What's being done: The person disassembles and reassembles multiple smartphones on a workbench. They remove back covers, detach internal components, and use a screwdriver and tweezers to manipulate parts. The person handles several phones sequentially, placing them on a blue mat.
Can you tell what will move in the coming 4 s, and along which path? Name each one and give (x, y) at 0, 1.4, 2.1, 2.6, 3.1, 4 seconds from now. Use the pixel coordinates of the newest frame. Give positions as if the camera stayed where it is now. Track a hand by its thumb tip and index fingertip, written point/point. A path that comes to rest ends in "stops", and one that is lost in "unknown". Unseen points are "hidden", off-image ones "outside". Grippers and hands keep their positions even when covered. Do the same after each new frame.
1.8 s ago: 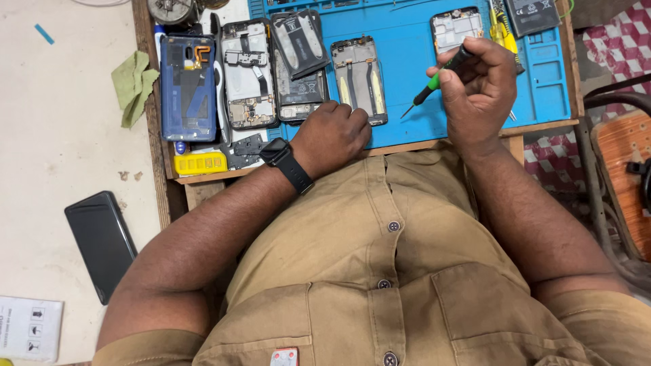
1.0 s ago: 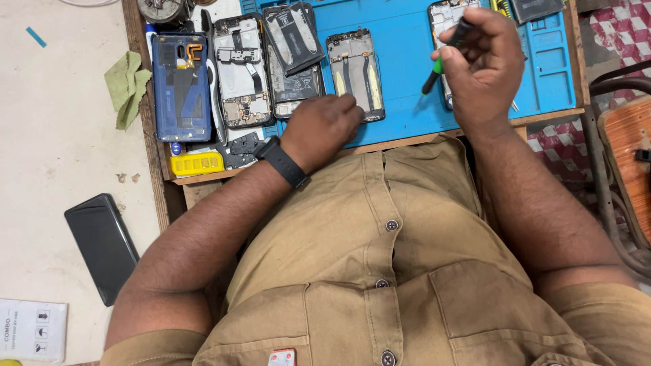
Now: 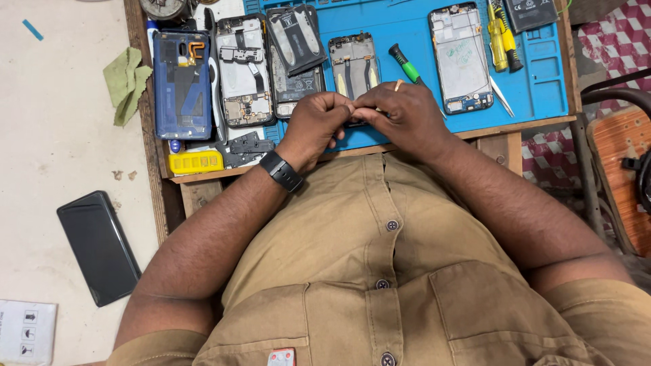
phone frame with yellow adhesive strips: (356, 75) (356, 75) (356, 75) (356, 75) (356, 75) (352, 97)
left hand: (351, 107)/(355, 114) (341, 120)/(340, 120) (339, 120)/(338, 123) (333, 126)/(333, 114) (339, 137)/(339, 118) (345, 125)/(343, 99)

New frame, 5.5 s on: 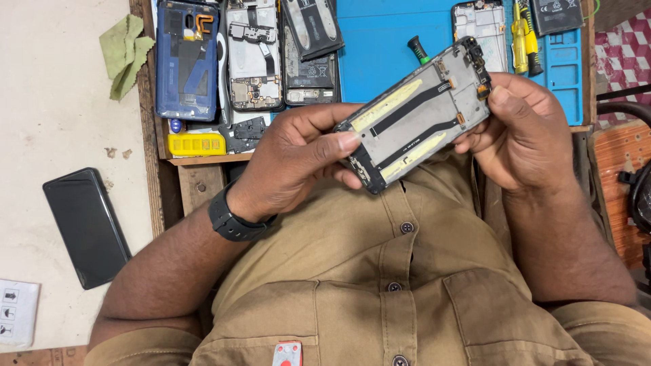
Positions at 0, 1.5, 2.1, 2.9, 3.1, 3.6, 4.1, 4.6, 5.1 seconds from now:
phone frame with yellow adhesive strips: (414, 114) (402, 103) (404, 107) (400, 111) (397, 108) (374, 91) (372, 94) (363, 90) (380, 99)
metal tweezers: (513, 97) (513, 97) (513, 97) (513, 97) (513, 97) (513, 97) (513, 97) (540, 86) (638, 82)
left hand: (348, 135)/(375, 112) (326, 99)/(357, 94) (335, 107)/(363, 97) (334, 109)/(362, 101) (329, 103)/(358, 97) (326, 99)/(352, 99) (324, 101)/(347, 98) (317, 99)/(341, 96) (329, 122)/(355, 109)
right hand: (506, 92)/(468, 96) (453, 137)/(447, 131) (441, 136)/(451, 123) (461, 123)/(469, 111) (490, 87)/(462, 72) (511, 70)/(508, 58) (517, 107)/(524, 83) (541, 103)/(542, 104) (583, 88)/(587, 90)

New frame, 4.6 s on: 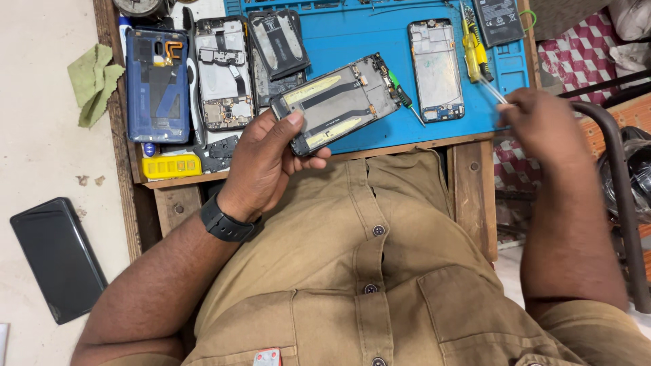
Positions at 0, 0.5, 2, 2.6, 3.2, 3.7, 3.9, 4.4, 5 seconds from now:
phone frame with yellow adhesive strips: (337, 104) (352, 111) (366, 135) (366, 136) (367, 137) (371, 140) (368, 139) (362, 138) (356, 136)
metal tweezers: (495, 94) (555, 91) (387, 211) (401, 211) (410, 211) (417, 197) (430, 195) (459, 188) (505, 166)
left hand: (294, 113)/(316, 109) (305, 135)/(330, 121) (333, 172)/(343, 146) (333, 172)/(344, 145) (332, 171)/(344, 144) (333, 170)/(344, 147) (330, 168)/(340, 145) (323, 164)/(338, 144) (318, 161)/(330, 139)
right hand: (502, 108)/(504, 109) (530, 95)/(535, 96) (394, 197)/(405, 188) (400, 198)/(411, 189) (401, 200)/(410, 190) (404, 191)/(412, 181) (413, 191)/(422, 177) (428, 180)/(437, 170) (468, 160)/(475, 151)

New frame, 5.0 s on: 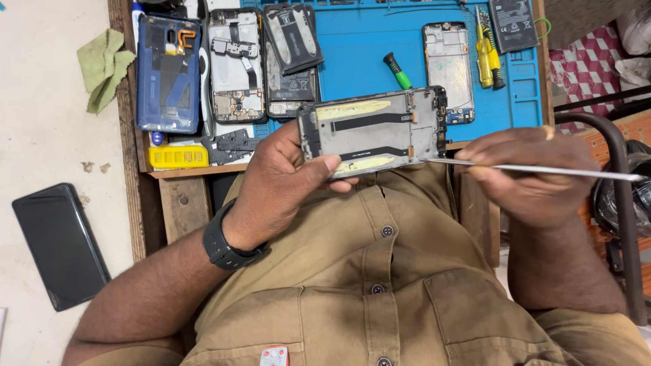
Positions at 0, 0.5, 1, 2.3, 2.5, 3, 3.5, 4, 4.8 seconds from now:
phone frame with yellow adhesive strips: (371, 132) (343, 95) (349, 77) (368, 59) stops
metal tweezers: (534, 169) (495, 94) (503, 75) stops
wooden work tray with blue mat: (338, 61) (338, 61) (338, 61) (362, 45) (356, 40) (360, 40) (349, 33) (354, 18) (363, 3)
left hand: (333, 156)/(346, 134) (323, 114)/(324, 96) (335, 90)/(342, 85) (167, 97)/(123, 77) (209, 152)/(136, 85) (205, 165)/(144, 96) (205, 158)/(142, 79) (272, 161)/(233, 86) (306, 150)/(332, 132)
right hand: (488, 161)/(495, 153) (484, 94)/(498, 102) (390, 117)/(396, 96) (566, 70)/(547, 92) (572, 62)/(550, 83) (574, 66)/(549, 94) (568, 52)/(546, 76) (568, 46)/(544, 69) outside

